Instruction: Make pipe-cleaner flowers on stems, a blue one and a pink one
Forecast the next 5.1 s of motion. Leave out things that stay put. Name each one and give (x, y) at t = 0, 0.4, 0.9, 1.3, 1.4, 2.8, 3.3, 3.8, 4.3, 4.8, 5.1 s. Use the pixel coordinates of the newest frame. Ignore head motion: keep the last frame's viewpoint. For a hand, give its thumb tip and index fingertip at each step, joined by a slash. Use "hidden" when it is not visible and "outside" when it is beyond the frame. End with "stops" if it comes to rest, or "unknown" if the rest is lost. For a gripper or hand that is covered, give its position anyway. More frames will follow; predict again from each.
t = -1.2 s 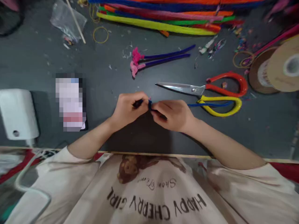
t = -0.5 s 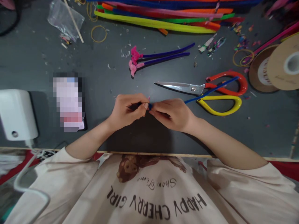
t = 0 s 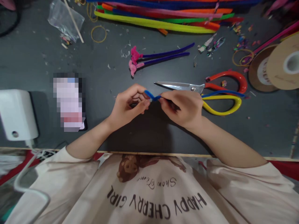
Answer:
blue pipe cleaner: (154, 98) (154, 99) (154, 100) (153, 103) (153, 104) (156, 102) (156, 102) (156, 103) (152, 86) (152, 102) (150, 103)
left hand: (153, 102)/(150, 101) (157, 100)/(150, 108) (155, 99)/(149, 107) (154, 99)/(149, 108) (155, 101)/(149, 109) (156, 110)/(150, 117) (159, 111)/(154, 117) (165, 113)/(150, 119) (149, 88)/(144, 100) (152, 94)/(147, 103) (157, 96)/(147, 105)
right hand: (162, 98)/(158, 101) (160, 99)/(157, 103) (159, 101)/(155, 102) (160, 105)/(156, 107) (159, 105)/(155, 108) (158, 100)/(164, 104) (160, 100)/(166, 111) (158, 101)/(165, 112) (161, 96)/(161, 102) (150, 107)/(153, 110) (149, 107)/(154, 111)

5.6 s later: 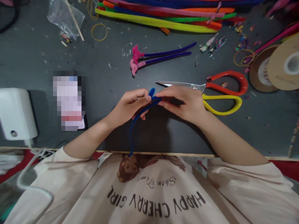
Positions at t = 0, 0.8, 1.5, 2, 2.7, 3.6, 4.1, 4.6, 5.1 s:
left hand: (155, 97)/(146, 107) (158, 99)/(148, 106) (155, 103)/(150, 110) (158, 106)/(148, 111) (155, 101)/(149, 102) (151, 98)/(148, 101) (156, 104)/(150, 109) (155, 102)/(147, 111) (163, 109)/(151, 116)
right hand: (158, 103)/(151, 99) (157, 105)/(152, 106) (159, 102)/(153, 99) (157, 108)/(154, 109) (152, 109)/(157, 107) (156, 106)/(150, 107) (158, 103)/(152, 104) (152, 107)/(156, 105) (156, 109)/(155, 111)

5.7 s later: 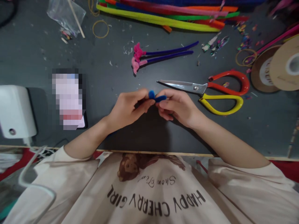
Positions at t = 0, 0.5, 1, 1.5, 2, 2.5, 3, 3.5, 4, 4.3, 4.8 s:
blue pipe cleaner: (154, 98) (157, 103) (159, 111) (154, 96) (156, 103) (156, 104) (154, 101) (157, 102) (156, 98) (153, 101) (150, 100)
left hand: (153, 101)/(145, 109) (154, 105)/(145, 111) (168, 115)/(154, 123) (153, 101)/(145, 109) (162, 111)/(154, 115) (159, 99)/(148, 106) (154, 95)/(145, 105) (150, 103)/(145, 110) (150, 94)/(147, 102) (154, 99)/(150, 103) (148, 96)/(144, 103)
right hand: (154, 104)/(158, 105) (157, 108)/(158, 105) (154, 122)/(159, 127) (157, 95)/(160, 99) (159, 104)/(160, 110) (155, 103)/(160, 105) (150, 106)/(156, 111) (152, 104)/(161, 110) (152, 104)/(156, 109) (147, 110)/(151, 112) (150, 110)/(154, 110)

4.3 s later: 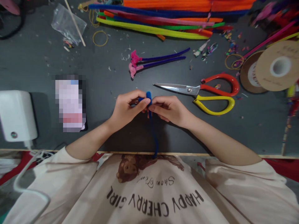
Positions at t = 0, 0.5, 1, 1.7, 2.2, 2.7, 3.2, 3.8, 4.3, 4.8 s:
left hand: (150, 101)/(147, 105) (145, 98)/(141, 105) (150, 106)/(144, 111) (153, 109)/(145, 114) (154, 108)/(147, 113) (155, 108)/(147, 114) (150, 96)/(143, 104) (150, 99)/(145, 107) (153, 101)/(145, 109) (155, 100)/(146, 105)
right hand: (143, 111)/(148, 113) (147, 111)/(151, 112) (156, 101)/(158, 97) (158, 103)/(155, 104) (156, 103)/(160, 109) (155, 103)/(161, 110) (156, 98)/(159, 103) (150, 103)/(154, 99) (154, 104)/(153, 101) (152, 108)/(153, 104)

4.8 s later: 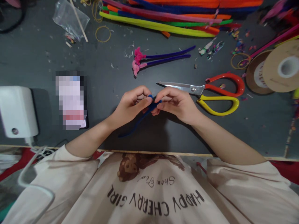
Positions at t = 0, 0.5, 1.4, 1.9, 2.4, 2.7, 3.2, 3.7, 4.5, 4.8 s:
blue pipe cleaner: (152, 105) (152, 103) (155, 100) (154, 104) (154, 101) (155, 102) (155, 101) (155, 99) stops
left hand: (159, 99)/(149, 104) (159, 94)/(150, 101) (156, 103)/(149, 112) (161, 109)/(148, 117) (152, 104)/(148, 111) (153, 106)/(146, 114) (161, 106)/(151, 114) (151, 102)/(144, 109) (156, 106)/(150, 113) (157, 100)/(147, 108)
right hand: (156, 107)/(156, 102) (158, 101)/(159, 98) (152, 106)/(157, 103) (157, 113)/(152, 119) (153, 108)/(156, 106) (154, 109)/(156, 106) (160, 110)/(153, 112) (155, 99)/(159, 102) (157, 100)/(159, 104) (162, 93)/(164, 98)

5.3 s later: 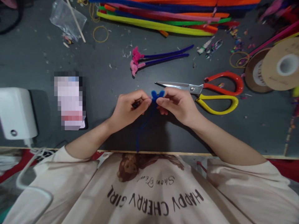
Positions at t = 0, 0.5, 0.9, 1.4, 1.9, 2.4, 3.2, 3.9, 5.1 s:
blue pipe cleaner: (155, 100) (153, 107) (154, 107) (153, 104) (152, 103) (152, 104) (153, 103) (152, 103) (149, 100)
left hand: (152, 100)/(146, 109) (152, 100)/(143, 110) (153, 106)/(141, 114) (152, 100)/(144, 111) (150, 105)/(149, 107) (149, 106)/(145, 109) (148, 100)/(143, 110) (151, 97)/(142, 108) (145, 87)/(143, 101)
right hand: (151, 103)/(162, 107) (148, 111)/(159, 112) (149, 112)/(160, 113) (147, 108)/(158, 110) (149, 107)/(156, 108) (147, 107)/(156, 110) (152, 104)/(157, 107) (148, 103)/(156, 107) (152, 106)/(156, 110)

